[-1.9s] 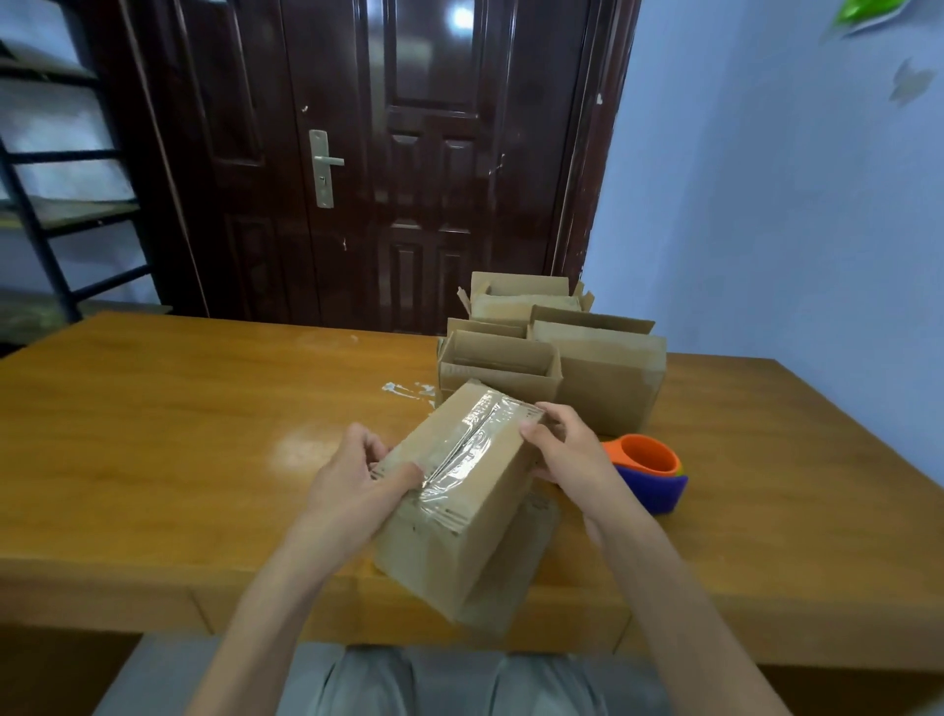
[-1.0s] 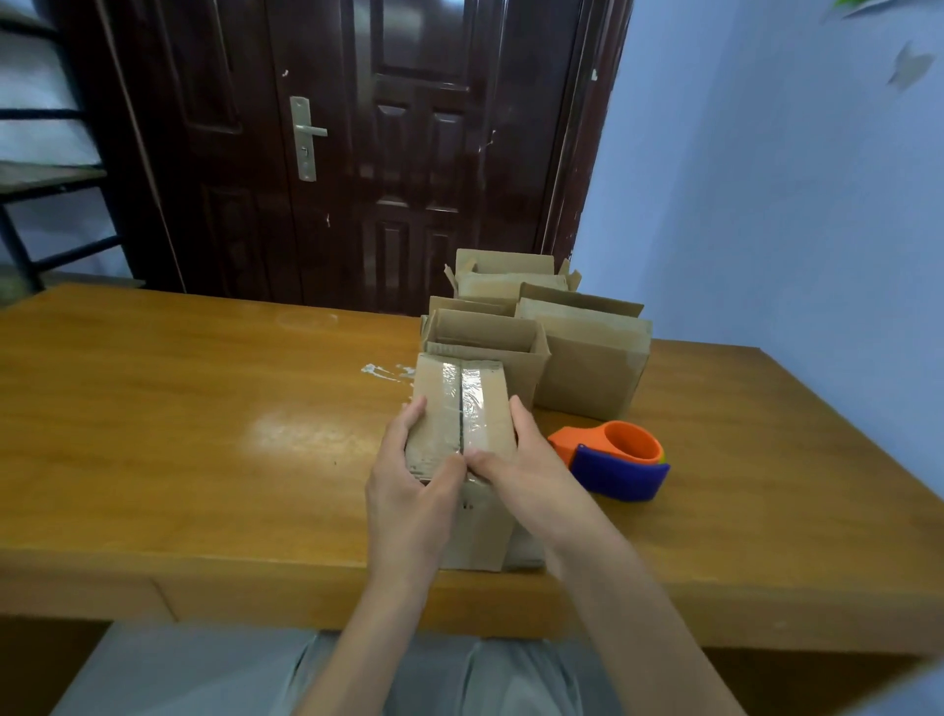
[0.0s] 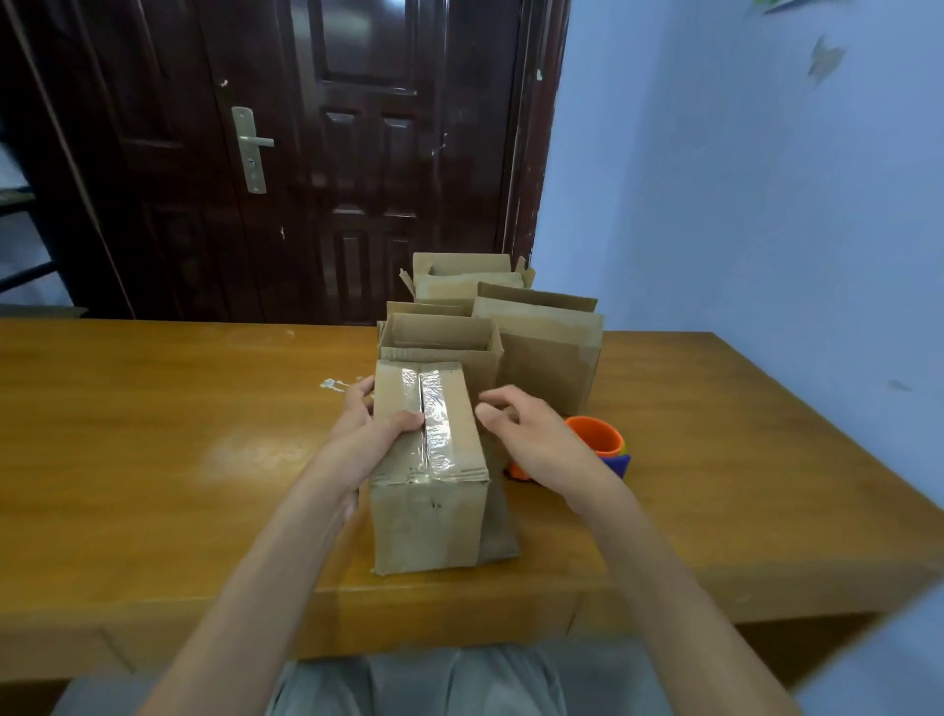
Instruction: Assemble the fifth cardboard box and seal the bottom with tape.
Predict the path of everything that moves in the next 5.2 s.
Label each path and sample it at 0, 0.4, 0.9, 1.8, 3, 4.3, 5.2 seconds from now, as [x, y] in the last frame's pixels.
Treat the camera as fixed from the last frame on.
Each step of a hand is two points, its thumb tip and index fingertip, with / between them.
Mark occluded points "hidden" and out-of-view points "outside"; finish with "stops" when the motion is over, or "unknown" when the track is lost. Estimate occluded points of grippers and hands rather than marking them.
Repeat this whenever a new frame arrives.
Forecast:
orange and blue tape dispenser: [593, 447] [571, 452] [559, 393] [502, 432] [534, 434] [548, 464] [563, 479]
left hand: [427, 413]/[381, 376] [399, 384]/[386, 355] [408, 366]/[435, 362] [364, 466]/[364, 467] [320, 484]/[325, 497] [354, 491]/[368, 519] [354, 464]/[367, 502]
right hand: [477, 409]/[482, 390] [576, 473]/[570, 425] [582, 394]/[547, 351] [528, 449]/[471, 385] [562, 469]/[508, 399] [559, 501]/[528, 428] [573, 514]/[542, 439]

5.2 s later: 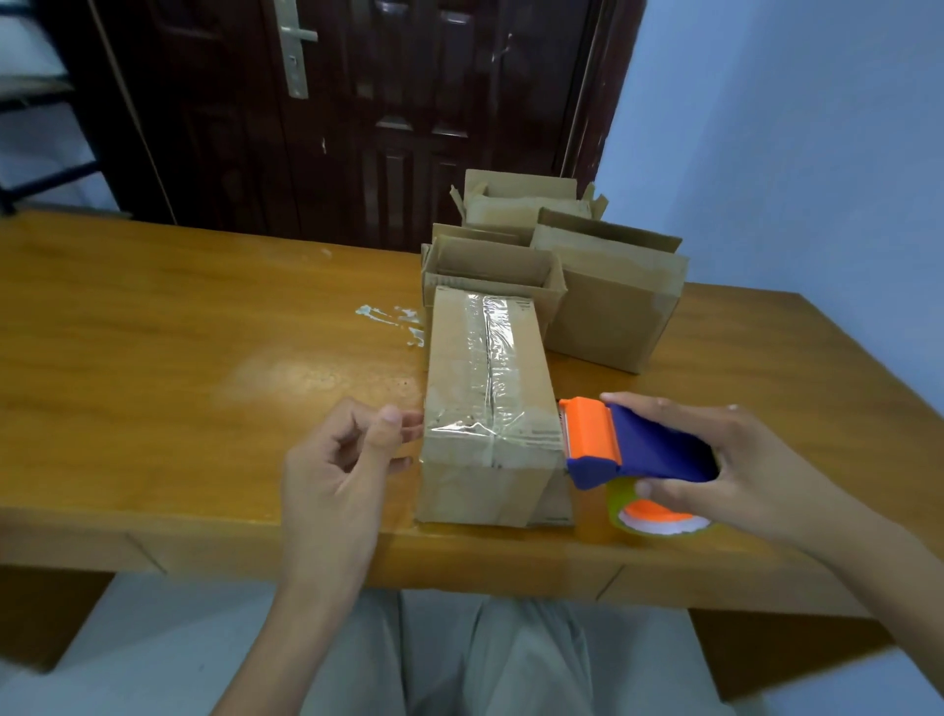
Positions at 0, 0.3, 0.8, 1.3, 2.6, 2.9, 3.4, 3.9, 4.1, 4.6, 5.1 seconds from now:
orange and blue tape dispenser: [642, 455] [661, 467] [663, 474] [667, 475] [689, 467] [691, 460] [675, 473] [660, 439] [652, 442] [693, 487] [693, 487]
left hand: [388, 406]/[401, 450] [391, 398]/[402, 425] [395, 372]/[399, 388] [399, 340]/[377, 383] [516, 451]/[556, 404] [523, 459]/[558, 404] [528, 476]/[556, 398] [514, 430]/[555, 401] [517, 433]/[554, 403] [496, 399]/[534, 383] [441, 392]/[446, 323]
right hand: [638, 491]/[609, 400] [653, 494]/[624, 400] [639, 492]/[612, 394] [642, 493]/[613, 394] [670, 493]/[633, 388] [666, 482]/[617, 375] [625, 488]/[577, 386] [640, 455]/[642, 399] [633, 449]/[640, 398] [572, 398]/[544, 390] [582, 401]/[540, 397]

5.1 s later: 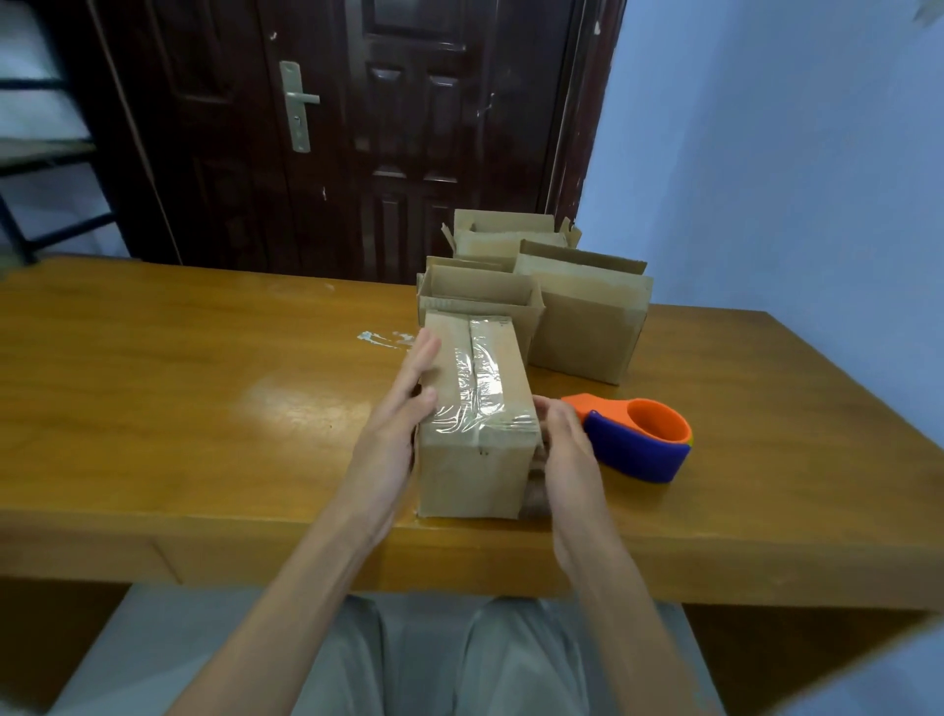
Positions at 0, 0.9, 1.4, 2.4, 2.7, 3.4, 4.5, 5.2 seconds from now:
left hand: [435, 388]/[438, 330] [445, 375]/[434, 342] [435, 420]/[423, 360] [445, 438]/[447, 399] [450, 430]/[451, 406] [478, 423]/[451, 412] [453, 427]/[455, 408] [480, 423]/[455, 407]
right hand: [557, 394]/[522, 394] [530, 390]/[512, 422] [558, 420]/[522, 402] [545, 437]/[533, 402] [536, 436]/[531, 407] [522, 426]/[535, 418] [531, 422]/[529, 415] [495, 426]/[532, 407]

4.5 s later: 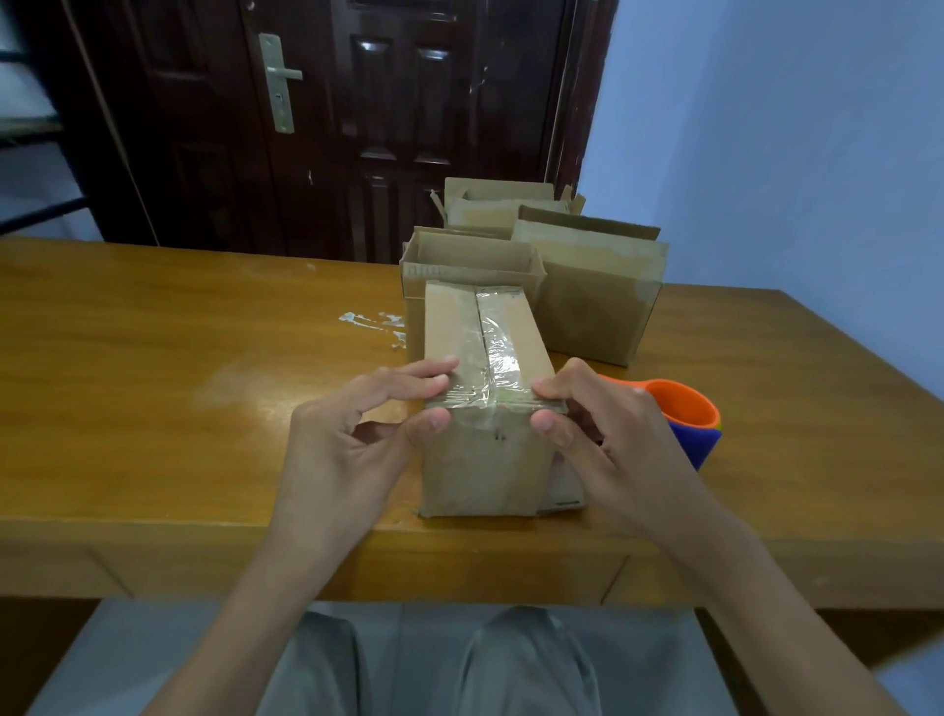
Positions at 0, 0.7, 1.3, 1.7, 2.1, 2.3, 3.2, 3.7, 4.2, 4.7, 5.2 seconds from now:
taped cardboard box: [487, 402] [490, 396] [483, 407] [496, 414] [483, 404] [488, 415] [401, 388] [405, 381] [399, 380] [409, 383] [407, 389]
orange and blue tape dispenser: [673, 419] [673, 419] [673, 419] [673, 419] [673, 419] [673, 419] [673, 419] [679, 438] [672, 439] [552, 271] [261, 69]
left hand: [443, 409]/[445, 386] [476, 403]/[445, 385] [434, 406]/[440, 382] [400, 395]/[441, 368] [448, 372]/[401, 348] [433, 381]/[408, 342] [403, 386]/[399, 319] [413, 393]/[390, 347] [420, 390]/[390, 349] [385, 303]/[393, 301] [277, 199]/[339, 249]
right hand: [538, 402]/[536, 395] [495, 406]/[539, 385] [543, 428]/[529, 402] [480, 423]/[471, 389] [582, 356]/[569, 296] [604, 341]/[601, 285] [433, 390]/[407, 359] [711, 456]/[677, 419] [658, 483]/[644, 402] [578, 373]/[542, 264] [434, 252]/[381, 183]

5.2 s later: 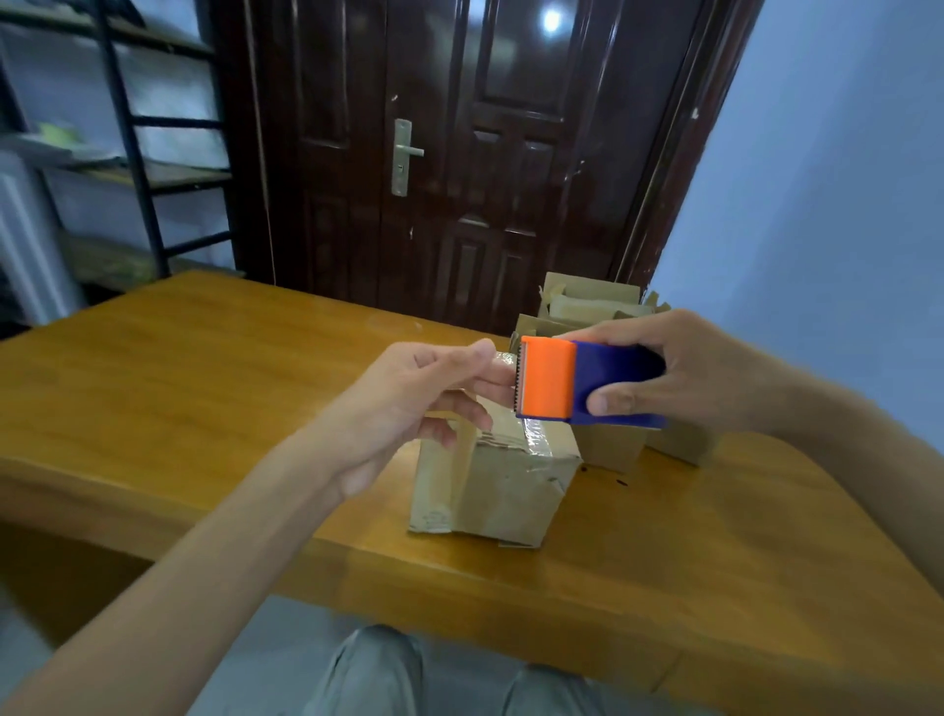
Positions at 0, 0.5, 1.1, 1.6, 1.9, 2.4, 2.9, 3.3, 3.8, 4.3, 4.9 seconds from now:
taped cardboard box: [494, 465] [494, 465] [494, 465] [494, 465] [494, 465] [494, 465] [502, 444] [508, 439] [516, 435] stops
orange and blue tape dispenser: [590, 381] [601, 400] [679, 430] [664, 433] [644, 431] [625, 429] [624, 440] [630, 441] [634, 452] [649, 450] [674, 456]
left hand: [493, 353]/[515, 380] [509, 388]/[520, 400] [463, 429]/[460, 435] [473, 442]/[476, 454] [463, 437]/[472, 452] [429, 422]/[447, 412] [524, 490]/[487, 415] [532, 478]/[466, 415] [482, 411]/[476, 420] [563, 423]/[527, 381] [555, 426]/[528, 390]
right hand: [589, 400]/[554, 343] [590, 403]/[558, 361] [652, 406]/[618, 399] [641, 428]/[609, 427] [625, 429]/[597, 430] [619, 434]/[593, 430] [616, 437]/[588, 433] [615, 432]/[588, 433] [614, 433]/[586, 439] [619, 431]/[594, 431] [651, 455]/[624, 442]

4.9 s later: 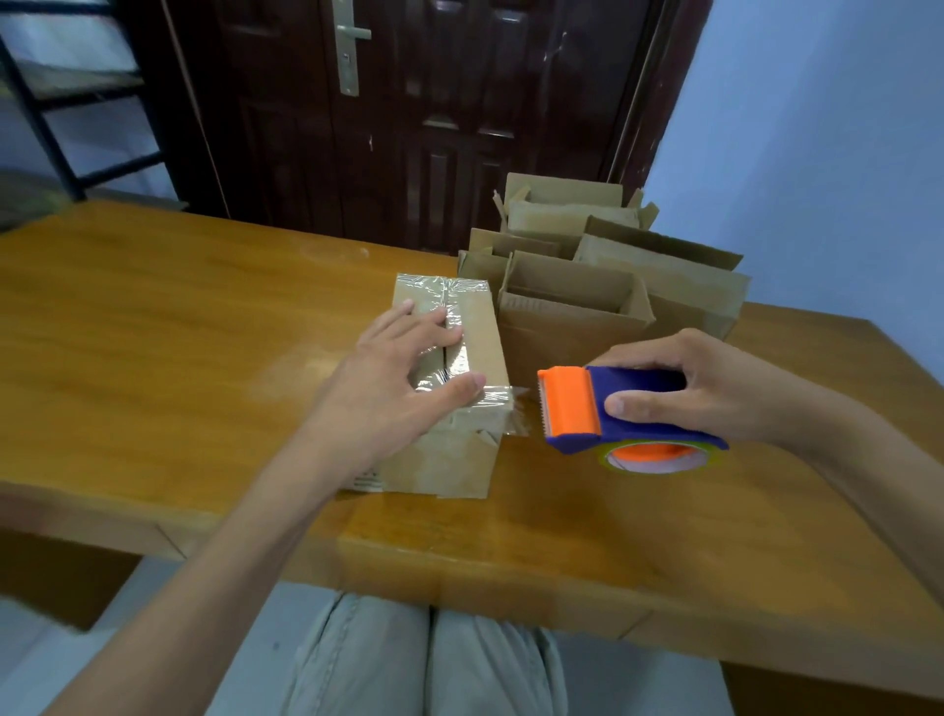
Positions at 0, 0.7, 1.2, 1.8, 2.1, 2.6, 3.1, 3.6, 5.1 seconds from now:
taped cardboard box: [443, 388] [441, 393] [440, 393] [448, 398] [448, 397] [452, 399] stops
orange and blue tape dispenser: [627, 416] [564, 437] [614, 442] [652, 480] stops
left hand: [484, 373]/[464, 324] [489, 376]/[461, 323] [502, 383]/[461, 322] [434, 380]/[464, 315] [424, 359]/[454, 313] [388, 365]/[409, 315] [391, 406]/[412, 366] [399, 429]/[410, 367] [450, 429]/[412, 386]
right hand: [610, 402]/[579, 386] [532, 415]/[551, 387] [594, 450]/[603, 404] [460, 372]/[507, 323] [512, 373]/[522, 328] [521, 392]/[511, 353] [536, 407]/[501, 366] [523, 429]/[495, 369] [479, 425]/[494, 390]

